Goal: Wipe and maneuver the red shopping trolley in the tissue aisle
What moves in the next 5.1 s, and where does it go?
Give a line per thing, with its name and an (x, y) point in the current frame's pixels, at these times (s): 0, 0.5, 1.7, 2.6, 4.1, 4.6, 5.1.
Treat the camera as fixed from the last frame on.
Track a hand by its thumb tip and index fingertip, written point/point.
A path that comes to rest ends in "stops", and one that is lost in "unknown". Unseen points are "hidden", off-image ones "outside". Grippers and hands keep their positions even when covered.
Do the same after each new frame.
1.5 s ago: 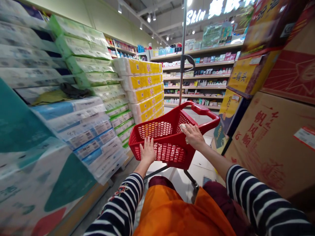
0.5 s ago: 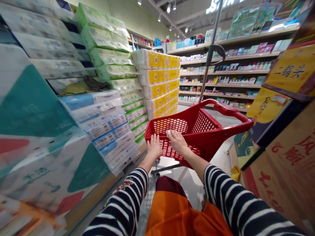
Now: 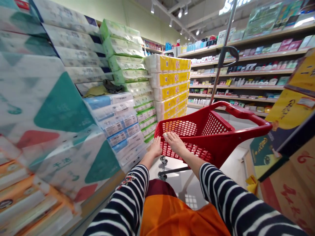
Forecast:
small white wiping cloth: (165, 136) (156, 143) (160, 151) (164, 146) (172, 153) (178, 153) (185, 150)
left hand: (159, 148)/(160, 136) (154, 163)/(153, 151) (160, 153)/(165, 156) (158, 158)/(156, 146) (165, 162)/(164, 149) (171, 163)/(170, 148) (180, 163)/(180, 148)
right hand: (171, 142)/(165, 136) (161, 151)/(155, 148) (167, 159)/(159, 154) (168, 152)/(161, 149) (174, 157)/(169, 155) (181, 158)/(174, 155) (189, 157)/(182, 153)

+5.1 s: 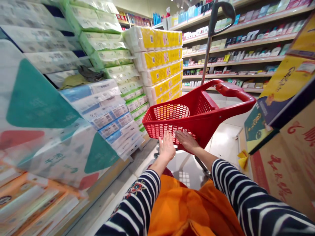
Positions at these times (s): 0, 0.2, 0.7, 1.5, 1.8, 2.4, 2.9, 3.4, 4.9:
small white wiping cloth: (178, 134) (180, 135) (187, 138) (197, 123) (201, 116) (184, 120) (178, 127) hidden (151, 122)
left hand: (171, 147)/(171, 133) (172, 148)/(173, 135) (181, 151)/(181, 136) (192, 149)/(194, 135) (191, 145)/(191, 132) (180, 144)/(180, 131) (174, 145)/(173, 132) (168, 142)/(167, 130) (153, 139)/(150, 128)
right hand: (181, 140)/(175, 137) (185, 144)/(178, 141) (191, 144)/(184, 141) (204, 142)/(198, 136) (203, 124)/(197, 117) (188, 129)/(181, 123) (184, 135)/(176, 131) (178, 137)/(171, 135) (156, 130)/(150, 126)

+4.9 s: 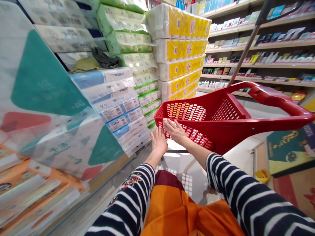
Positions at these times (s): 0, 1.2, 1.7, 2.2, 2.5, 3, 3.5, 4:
red shopping trolley: (203, 123) (201, 124) (206, 127) (205, 128) (200, 130) (201, 129) (203, 125) (208, 124)
small white wiping cloth: (165, 123) (192, 112) (279, 105) (266, 107) (244, 117) (217, 123) (203, 130) (218, 136)
left hand: (165, 142)/(163, 129) (170, 130)/(167, 117) (183, 132)/(182, 119) (192, 142)/(188, 124) (195, 147)/(190, 128) (190, 153)/(190, 133) (195, 159)/(193, 137) (196, 160)/(197, 140)
right hand: (170, 132)/(163, 127) (194, 122)/(188, 115) (272, 117)/(263, 107) (258, 117)/(249, 110) (246, 128)/(236, 119) (219, 131)/(210, 124) (208, 137)/(199, 132) (222, 144)/(212, 137)

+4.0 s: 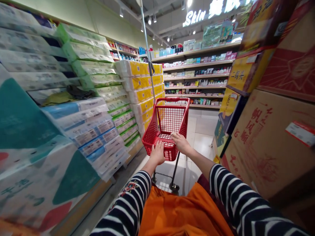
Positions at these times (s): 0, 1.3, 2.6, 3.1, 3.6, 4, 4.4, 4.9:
small white wiping cloth: (173, 136) (171, 141) (167, 144) (169, 142) (174, 141) (169, 142) (173, 138) (175, 139)
left hand: (163, 157)/(162, 143) (155, 157)/(152, 144) (162, 159)/(163, 145) (163, 158)/(162, 146) (157, 159)/(158, 146) (158, 159)/(158, 146) (157, 158)/(158, 145) (157, 156)/(155, 144)
right hand: (176, 141)/(170, 138) (171, 147)/(167, 142) (171, 150)/(166, 143) (171, 150)/(167, 143) (175, 149)/(171, 142) (171, 150)/(167, 143) (177, 144)/(170, 138) (176, 147)/(172, 142)

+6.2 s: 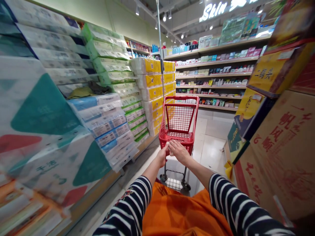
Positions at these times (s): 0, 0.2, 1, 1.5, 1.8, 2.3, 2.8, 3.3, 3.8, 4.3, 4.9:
small white wiping cloth: (168, 146) (160, 145) (163, 150) (164, 148) (164, 145) (170, 144) (174, 142) (179, 144) (187, 148) (184, 154) (176, 152)
left hand: (167, 144)/(171, 150) (160, 148)/(160, 148) (164, 151)/(163, 149) (166, 156)/(167, 153) (158, 158)/(156, 148) (165, 159)/(164, 146) (168, 159)/(167, 146) (172, 159)/(171, 147) (176, 159)/(175, 146) (176, 159)/(176, 147) (170, 158)/(170, 145)
right hand: (172, 151)/(167, 145) (164, 150)/(159, 144) (166, 150)/(161, 142) (168, 154)/(162, 149) (167, 153)/(162, 149) (173, 151)/(167, 147) (177, 151)/(172, 146) (182, 152)/(177, 147) (188, 154)/(184, 148) (186, 158)/(182, 154) (178, 157)/(173, 153)

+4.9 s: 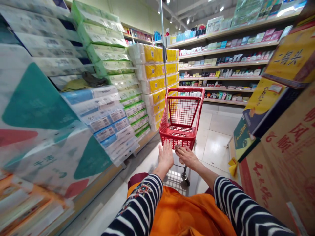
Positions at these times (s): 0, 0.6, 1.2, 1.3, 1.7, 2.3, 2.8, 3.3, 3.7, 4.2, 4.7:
red shopping trolley: (180, 122) (180, 122) (180, 122) (180, 122) (180, 122) (181, 123) (183, 126) (184, 130) (186, 136) (181, 128) (178, 127)
small white wiping cloth: (177, 149) (171, 146) (165, 145) (163, 137) (168, 143) (185, 134) (198, 139) (192, 146) (202, 147) (209, 139) (195, 147)
left hand: (170, 155)/(171, 141) (164, 154)/(164, 141) (160, 151)/(158, 139) (159, 150)/(158, 138) (162, 150)/(160, 138) (165, 145)/(167, 134) (174, 149)/(176, 139) (175, 156)/(176, 141) (188, 164)/(188, 147) (189, 145)/(188, 137) (189, 146)/(187, 136)
right hand: (179, 154)/(174, 150) (172, 153)/(168, 148) (166, 151)/(163, 147) (166, 146)/(161, 141) (169, 149)/(165, 145) (188, 140)/(183, 133) (200, 139)/(196, 133) (196, 146)/(191, 137) (204, 150)/(201, 140) (210, 141)/(205, 136) (191, 150)/(191, 140)

